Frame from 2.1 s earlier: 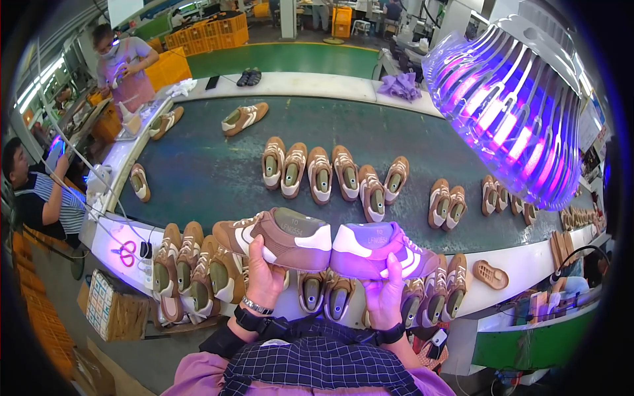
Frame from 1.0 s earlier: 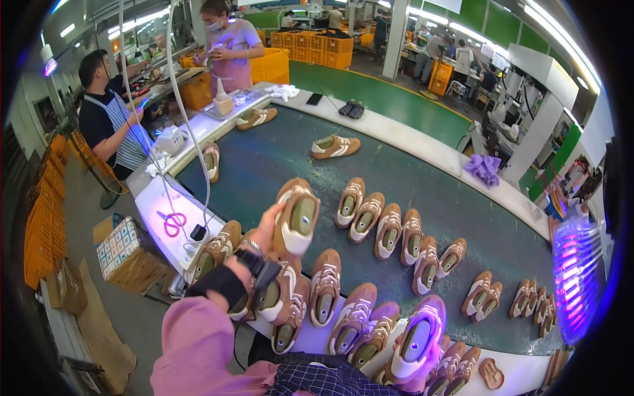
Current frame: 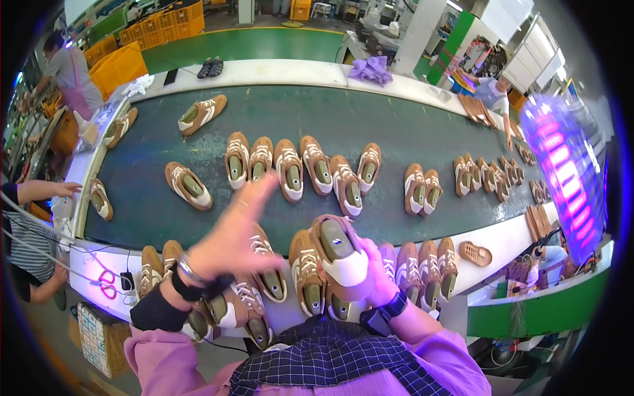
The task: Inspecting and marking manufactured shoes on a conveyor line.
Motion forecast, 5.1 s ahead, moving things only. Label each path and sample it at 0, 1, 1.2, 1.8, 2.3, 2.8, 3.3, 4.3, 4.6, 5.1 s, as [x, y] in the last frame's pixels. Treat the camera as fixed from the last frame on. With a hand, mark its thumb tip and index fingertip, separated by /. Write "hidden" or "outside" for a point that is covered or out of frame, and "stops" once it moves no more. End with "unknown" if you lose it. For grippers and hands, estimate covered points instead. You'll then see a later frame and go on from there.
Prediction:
brown and white sneaker: [339, 253] [342, 311] [339, 319] [348, 303] [344, 313] [334, 307] [381, 276] [386, 273] [390, 271] [394, 269]
thin white marking pen: hidden [391, 321] [388, 332] [402, 296] [389, 292] [430, 261] [462, 245] [457, 235] [463, 240] [466, 244]
left hand: [283, 254]/[273, 179] [349, 336]/[333, 276] [348, 342]/[332, 286] [344, 330]/[334, 269] [342, 333]/[350, 290] [336, 330]/[339, 285] [374, 298]/[393, 249] [377, 295]/[396, 249] [379, 295]/[398, 247] [381, 293]/[402, 245]
right hand: [360, 235]/[328, 239] [359, 336]/[375, 304] [355, 343]/[374, 314] [371, 320]/[380, 291] [363, 281]/[367, 280] [421, 254]/[403, 255] [442, 249]/[428, 248] [437, 242]/[425, 248] [442, 245]/[431, 249] [445, 247]/[436, 252]

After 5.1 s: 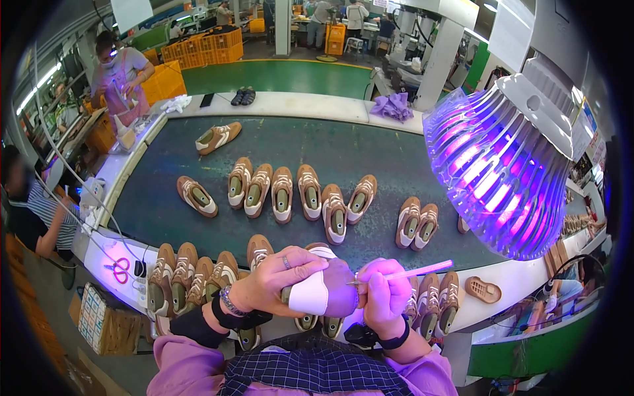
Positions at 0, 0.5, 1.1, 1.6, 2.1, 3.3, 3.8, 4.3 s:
brown and white sneaker: [321, 286] [327, 286] [333, 286] [337, 285] [342, 282] [354, 282] [365, 286] hidden
thin white marking pen: [403, 274] [408, 280] [413, 281] [417, 286] [422, 288] [426, 312] [446, 279] [445, 280]
left hand: [310, 308]/[328, 263] [316, 311]/[333, 264] [322, 309]/[339, 263] [327, 306]/[343, 261] [331, 304]/[348, 260] [346, 306]/[356, 263] [354, 312]/[373, 270] unknown
right hand: [374, 272]/[362, 276] [382, 281]/[370, 280] [388, 280]/[376, 278] [393, 285]/[382, 281] [399, 288]/[387, 282] [398, 301]/[393, 297] [430, 280]/[417, 278] [424, 284]/[413, 284]

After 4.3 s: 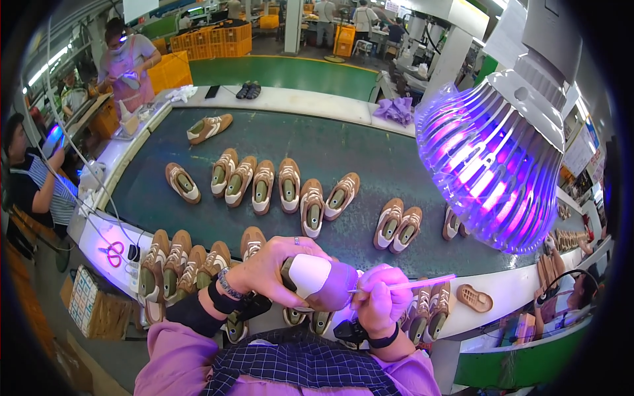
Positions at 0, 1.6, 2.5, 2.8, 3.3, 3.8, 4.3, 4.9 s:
brown and white sneaker: [182, 182] [180, 179] [260, 194] [303, 231] [252, 226] [255, 236] [257, 236] [248, 235]
brown and white sneaker: hidden [331, 234] [329, 214] [360, 241] [361, 248] [362, 249] [364, 254] [366, 255]
right hand: [377, 287]/[367, 285] [315, 187]/[285, 198] [343, 237]/[306, 217] [362, 271]/[343, 253] [372, 260]/[359, 239] [372, 255]/[360, 239] [373, 258]/[359, 244] [363, 262]/[355, 248]

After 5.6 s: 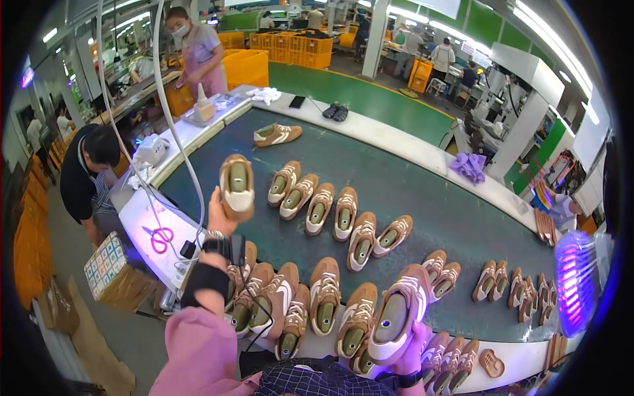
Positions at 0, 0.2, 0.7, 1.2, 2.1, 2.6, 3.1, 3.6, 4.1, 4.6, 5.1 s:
brown and white sneaker: [401, 312] [387, 247] [333, 139] [323, 161] stops
brown and white sneaker: [283, 182] [283, 182] [283, 182] [283, 182] [281, 180] [316, 199] [365, 284] [405, 329] [411, 327] [431, 312] [429, 315]
brown and white sneaker: [299, 196] [299, 196] [299, 196] [298, 192] [218, 272] [241, 264] [317, 291] [368, 312] [370, 310] [357, 287] [357, 287]
left hand: [220, 187]/[240, 187] [235, 217]/[242, 225] [265, 250]/[270, 251] [260, 235]/[264, 231] [212, 290]/[220, 287] [226, 279]/[249, 274] [295, 298]/[320, 289] [338, 317]/[362, 316] [354, 308]/[375, 303] [347, 278]/[356, 272] [350, 280]/[358, 276]
right hand: [423, 314]/[400, 298] [413, 237]/[376, 231] [294, 199]/[303, 203] [291, 206]/[301, 206] [266, 193]/[286, 188] [346, 225]/[329, 209] [382, 337]/[382, 301] [438, 356]/[412, 330] [433, 344]/[414, 327] [447, 315]/[438, 306] [444, 322]/[436, 310]

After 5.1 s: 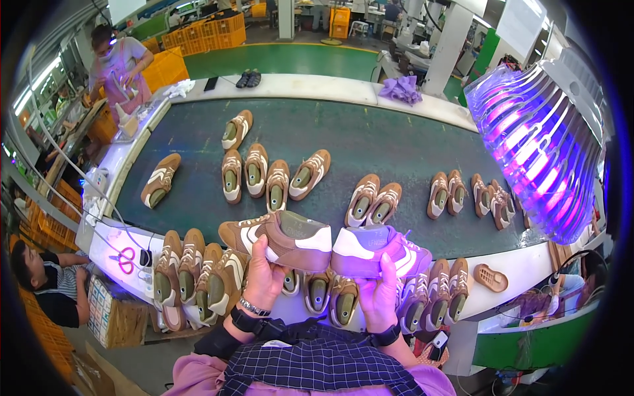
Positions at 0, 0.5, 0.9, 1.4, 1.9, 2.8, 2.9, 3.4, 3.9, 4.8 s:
brown and white sneaker: [379, 251] [377, 253] [375, 254] [383, 255] [346, 233] [308, 123] stops
brown and white sneaker: [277, 241] [278, 241] [278, 241] [270, 241] [220, 210] [169, 190] stops
brown and white sneaker: [232, 176] [232, 176] [232, 176] [232, 176] [232, 176] [221, 169] [221, 170] [252, 189] [324, 261] [296, 265]
brown and white sneaker: [256, 169] [256, 169] [256, 169] [256, 169] [256, 169] [245, 163] [242, 166] [288, 180] [383, 261] [400, 258]
left hand: [261, 236]/[275, 229] [262, 236]/[277, 231] [263, 235]/[277, 232] [259, 238]/[268, 229] [199, 199]/[219, 195] [232, 188]/[218, 180] [228, 184]/[222, 177] [248, 238]/[247, 199] [318, 320]/[290, 243] [277, 255]/[289, 245]
right hand: [387, 257]/[378, 245] [386, 254]/[375, 247] [385, 255]/[374, 248] [381, 260]/[375, 250] [360, 217]/[338, 215] [245, 183]/[258, 175] [250, 178]/[258, 173] [305, 217]/[294, 200] [395, 297]/[390, 263] [415, 249]/[402, 236]

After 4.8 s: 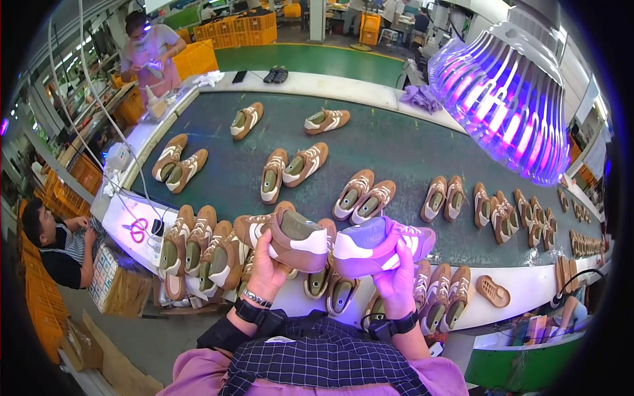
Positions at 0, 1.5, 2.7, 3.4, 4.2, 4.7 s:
brown and white sneaker: [283, 241] [281, 232] [224, 164] stops
brown and white sneaker: [382, 247] [386, 252] [333, 108] [369, 129] stops
brown and white sneaker: [272, 175] [272, 175] [270, 169] [286, 186] [345, 243] [328, 243]
brown and white sneaker: [305, 163] [305, 163] [302, 161] [331, 201] [386, 256] [366, 268]
left hand: [268, 230]/[282, 224] [274, 227]/[278, 219] [276, 191]/[259, 182] [273, 226]/[272, 196] [355, 293]/[327, 262] [342, 293]/[308, 267]
right hand: [400, 243]/[392, 230] [398, 248]/[392, 237] [291, 169]/[307, 170] [352, 230]/[338, 206] [391, 290]/[388, 264] [364, 300]/[384, 278]

